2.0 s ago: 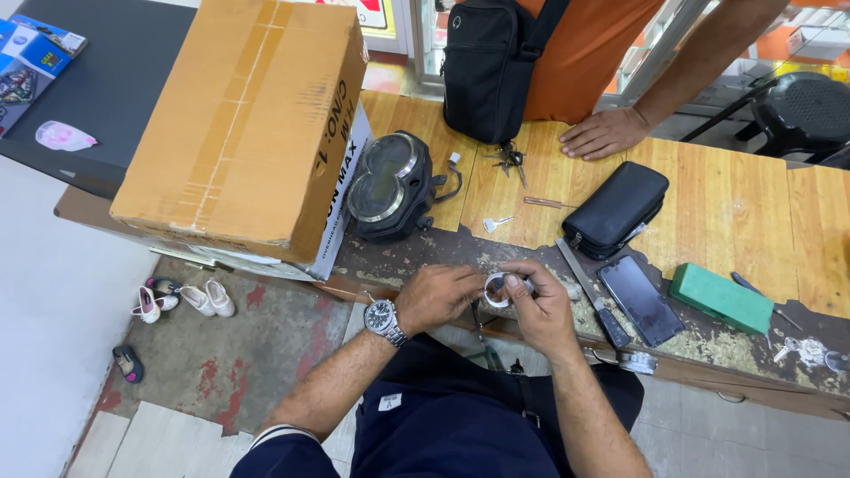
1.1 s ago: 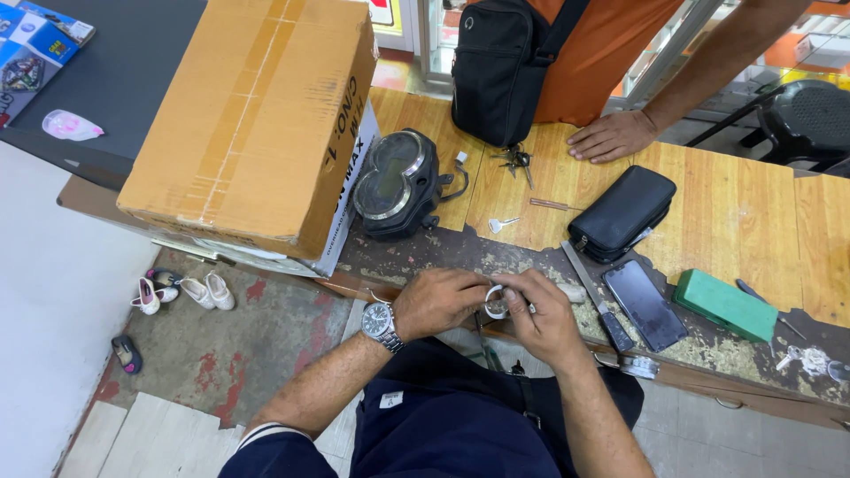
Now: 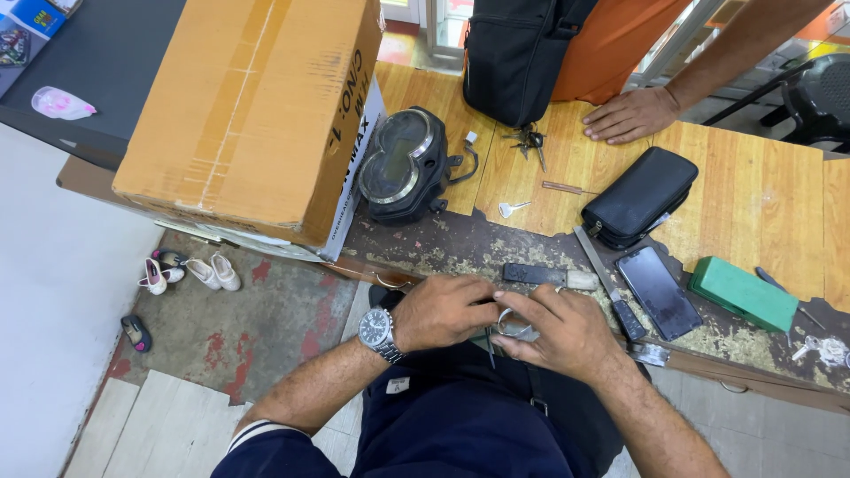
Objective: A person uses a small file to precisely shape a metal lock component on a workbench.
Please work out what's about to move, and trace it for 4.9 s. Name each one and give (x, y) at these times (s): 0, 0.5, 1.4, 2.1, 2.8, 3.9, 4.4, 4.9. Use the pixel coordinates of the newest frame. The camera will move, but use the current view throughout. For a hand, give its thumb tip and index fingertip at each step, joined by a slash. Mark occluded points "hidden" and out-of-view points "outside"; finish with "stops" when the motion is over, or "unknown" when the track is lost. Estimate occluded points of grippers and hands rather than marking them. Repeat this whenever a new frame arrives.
silver ring-shaped metal lock housing: (515, 323) (519, 328) (519, 330) (524, 326) (526, 302) (512, 140) (509, 144) (518, 145)
bunch of keys: (489, 344) (489, 346) (490, 349) (489, 344) (485, 329) (483, 175) (485, 184) (495, 178)
left hand: (498, 319)/(500, 314) (500, 321)/(502, 318) (502, 323)/(503, 320) (505, 320)/(503, 316) (508, 308)/(505, 300) (504, 144)/(512, 145) (502, 160)/(510, 155) (503, 155)/(512, 155)
right hand: (497, 336)/(497, 294) (499, 334)/(503, 305) (498, 334)/(505, 308) (500, 328)/(511, 299) (508, 322)/(508, 284) (495, 153)/(493, 123) (494, 155)/(492, 129) (497, 160)/(495, 123)

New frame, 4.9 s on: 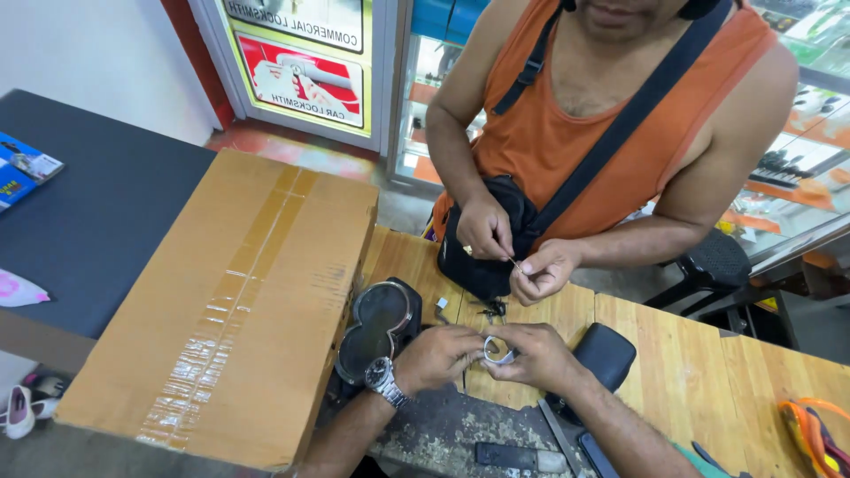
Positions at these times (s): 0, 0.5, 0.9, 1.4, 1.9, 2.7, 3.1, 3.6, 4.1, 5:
silver ring-shaped metal lock housing: (499, 351) (510, 331) (513, 336) (511, 343) (509, 350) (517, 368) stops
bunch of keys: (472, 364) (482, 359) (487, 361) (489, 365) (484, 372) hidden hidden hidden (475, 388) (477, 383)
left hand: (483, 351)/(490, 349) (494, 333)/(496, 343) (493, 334)/(491, 350) (498, 342)/(489, 358) (494, 349)/(493, 360) (496, 364)/(497, 360) (493, 365)/(496, 362) (495, 365)/(495, 364) (494, 346)/(486, 366) (494, 360)/(497, 365)
right hand: (480, 361)/(478, 328) (498, 341)/(496, 318) (498, 346)/(497, 321) (499, 355)/(498, 327) (493, 361)/(492, 331) (497, 379)/(495, 347) stops

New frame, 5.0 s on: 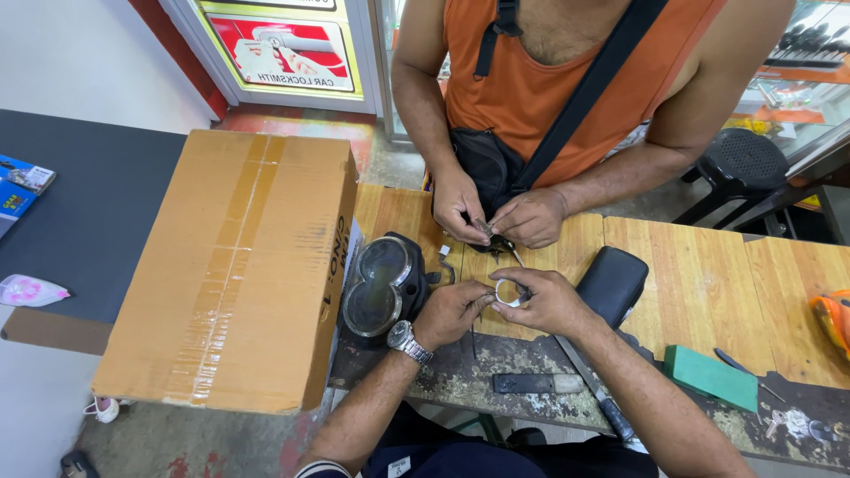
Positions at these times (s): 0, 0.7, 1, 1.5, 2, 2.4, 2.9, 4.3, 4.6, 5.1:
silver ring-shaped metal lock housing: (511, 292) (506, 293) (504, 295) (503, 296) (510, 285) (517, 242) (533, 234) (519, 260) (516, 263) (515, 267)
bunch of keys: (475, 316) (473, 318) (474, 320) (476, 321) (473, 317) (474, 333) (474, 324) stops
small silver key: (485, 228) (485, 228) (485, 228) (485, 228) (485, 228) (485, 228) hidden (497, 260) stops
left hand: (492, 293)/(496, 298) (490, 294)/(494, 299) (489, 295)/(492, 300) (487, 296)/(489, 302) (485, 291)/(487, 299) (484, 304)/(480, 304) (508, 257)/(495, 230) (499, 265)/(506, 259) stops
right hand: (492, 308)/(489, 278) (488, 310)/(484, 281) (487, 310)/(484, 282) (487, 309)/(485, 279) (491, 305)/(485, 268) (501, 262)/(504, 221) (521, 255)/(515, 214) (508, 281)/(500, 242) (507, 282)/(497, 244) (507, 286)/(496, 249)

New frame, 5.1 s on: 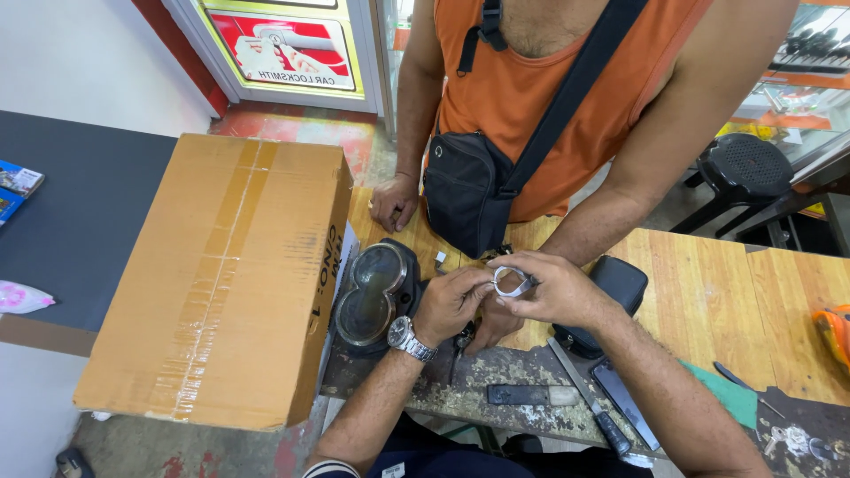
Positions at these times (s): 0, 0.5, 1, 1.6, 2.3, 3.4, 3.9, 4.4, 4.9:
silver ring-shaped metal lock housing: (511, 281) (511, 279) (512, 281) (510, 284) (518, 321) (522, 344) (524, 350) (523, 369) (524, 385)
small silver key: (487, 285) (485, 283) (486, 282) (486, 286) (493, 320) (494, 345) (497, 351) (493, 362) (490, 374)
left hand: (491, 282)/(498, 278) (488, 277)/(492, 271) (490, 280)/(492, 275) (490, 285)/(494, 280) (498, 320)/(500, 316) (496, 344)/(499, 338) (501, 350)/(505, 343) (496, 363)/(500, 358) (496, 377)/(499, 372)
right hand: (502, 301)/(492, 262) (499, 298)/(492, 259) (500, 301)/(491, 261) (497, 304)/(489, 264) (499, 334)/(490, 300) (507, 364)/(496, 322) (508, 372)/(495, 327) (503, 387)/(491, 343) (504, 397)/(490, 360)

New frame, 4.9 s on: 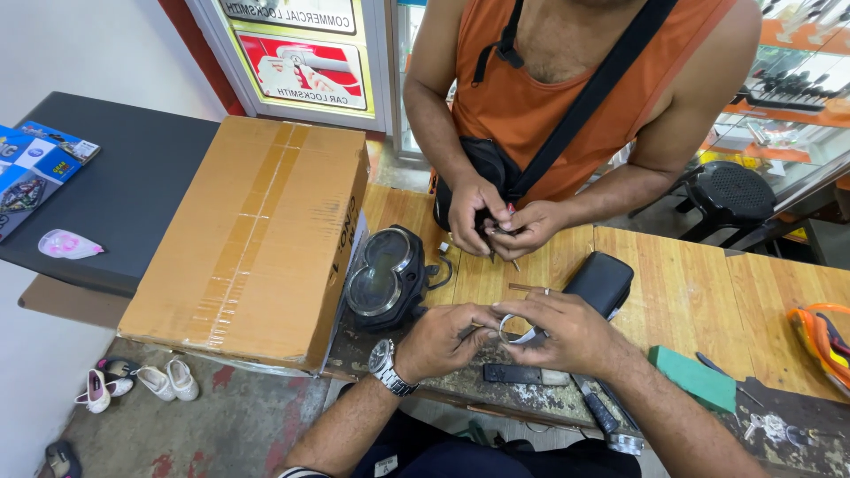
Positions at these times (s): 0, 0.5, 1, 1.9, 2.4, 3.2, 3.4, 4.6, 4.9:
silver ring-shaped metal lock housing: (518, 329) (524, 326) (525, 323) (537, 333) (538, 369) (546, 328) (547, 282) (544, 372) (538, 398)
bunch of keys: (502, 223) (502, 223) (502, 223) (502, 223) (502, 223) (502, 223) (502, 223) (510, 388) (505, 403)
small silver key: (489, 328) (496, 326) (496, 322) (504, 329) (491, 323) (473, 296) (467, 236) (498, 341) hidden
left hand: (494, 329)/(496, 325) (502, 329)/(493, 323) (504, 330)/(488, 324) (506, 335)/(497, 327) (491, 325)/(496, 318) (473, 298)/(478, 300) (490, 255)/(476, 234) (511, 342)/(516, 359) (523, 396)/(520, 400)
right hand: (501, 343)/(489, 306) (510, 343)/(500, 305) (516, 338)/(505, 302) (519, 348)/(514, 310) (522, 377)/(525, 346) (534, 335)/(538, 314) (548, 281)/(540, 276) (547, 361)/(536, 356) (540, 386)/(533, 379)

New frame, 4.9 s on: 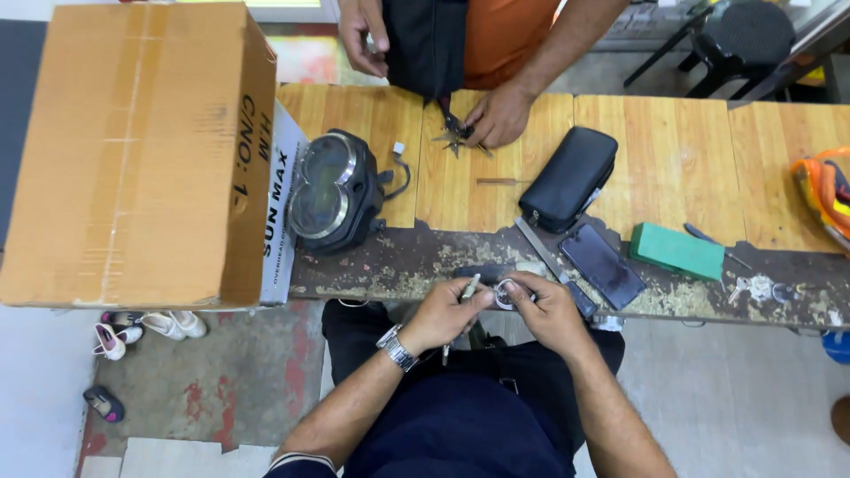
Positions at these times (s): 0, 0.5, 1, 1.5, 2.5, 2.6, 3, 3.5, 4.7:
silver ring-shaped metal lock housing: (506, 293) (495, 308) (523, 330) (509, 335) (501, 337) (500, 337) (497, 338) (498, 339) (491, 344)
bunch of keys: (464, 305) (468, 314) (475, 319) (474, 335) (469, 340) (469, 340) (466, 341) stops
left hand: (489, 294)/(488, 299) (491, 316)/(486, 321) (480, 315)/(481, 320) (480, 340)/(488, 339) (475, 348)/(482, 349) (475, 348)/(482, 349) (474, 347)/(476, 356) (473, 351)/(481, 352) (464, 352)/(469, 361)
right hand: (507, 282)/(500, 276) (507, 297)/(501, 290) (504, 349)/(506, 299) (494, 358)/(489, 311) (485, 356)/(483, 314) (485, 357)/(483, 315) (481, 358)/(480, 320) (482, 358)/(481, 318) (476, 360)/(472, 330)

